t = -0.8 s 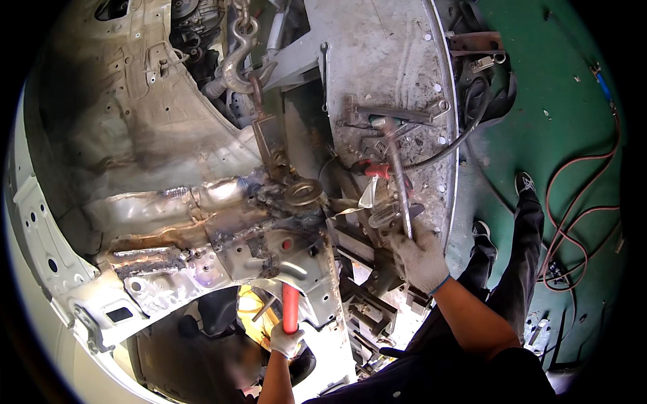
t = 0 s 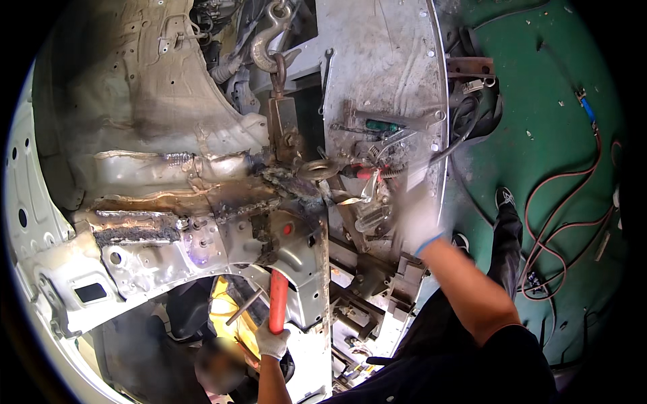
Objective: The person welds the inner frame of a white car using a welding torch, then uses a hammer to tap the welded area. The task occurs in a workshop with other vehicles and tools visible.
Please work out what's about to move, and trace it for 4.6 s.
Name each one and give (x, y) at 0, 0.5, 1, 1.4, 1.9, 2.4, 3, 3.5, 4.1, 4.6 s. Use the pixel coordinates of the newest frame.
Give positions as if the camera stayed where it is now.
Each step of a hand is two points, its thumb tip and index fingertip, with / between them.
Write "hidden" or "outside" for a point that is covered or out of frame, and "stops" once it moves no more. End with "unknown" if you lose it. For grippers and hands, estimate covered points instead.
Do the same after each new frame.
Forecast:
metal-handled hammer: (416, 172) (345, 182) (408, 134) (439, 133) (336, 200) (366, 166) (372, 205) (564, 231) (457, 218) (492, 223)
red pipe pry bar: (277, 301) (279, 303) (280, 309) (279, 308) (275, 303) (281, 306) (302, 289) (281, 340) (282, 336) (291, 332)
left hand: (288, 331)/(279, 322) (289, 335)/(280, 324) (290, 337)/(281, 331) (289, 338)/(281, 332) (285, 337)/(278, 329) (288, 337)/(281, 328) (302, 328)/(293, 322) (284, 380)/(279, 361) (284, 374)/(285, 350) (284, 347)/(286, 317)
right hand: (392, 189)/(395, 186) (371, 212)/(383, 210) (392, 182)/(391, 193) (396, 189)/(399, 193) (366, 231)/(369, 232) (378, 208)/(385, 212) (386, 242)/(394, 243) (563, 248)/(564, 258) (477, 250)/(488, 248) (510, 255)/(523, 256)

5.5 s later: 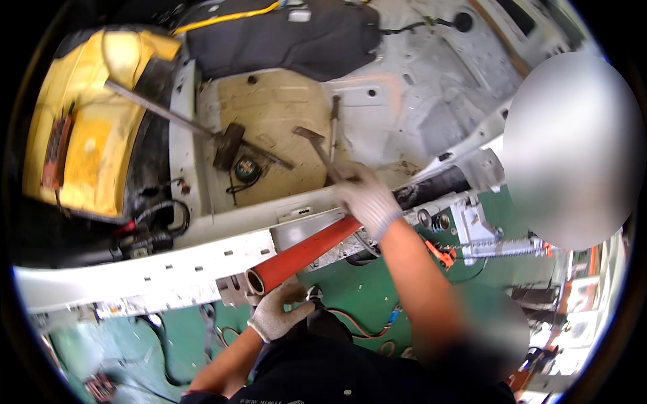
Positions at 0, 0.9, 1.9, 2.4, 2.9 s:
left hand: (312, 309)/(305, 293) (326, 300)/(323, 288) (271, 299)/(267, 293) (309, 372)/(288, 363) (323, 383)/(312, 378)
right hand: (341, 188)/(338, 174) (300, 384)/(299, 385) (337, 377)/(334, 376) (386, 334)/(387, 335) unknown

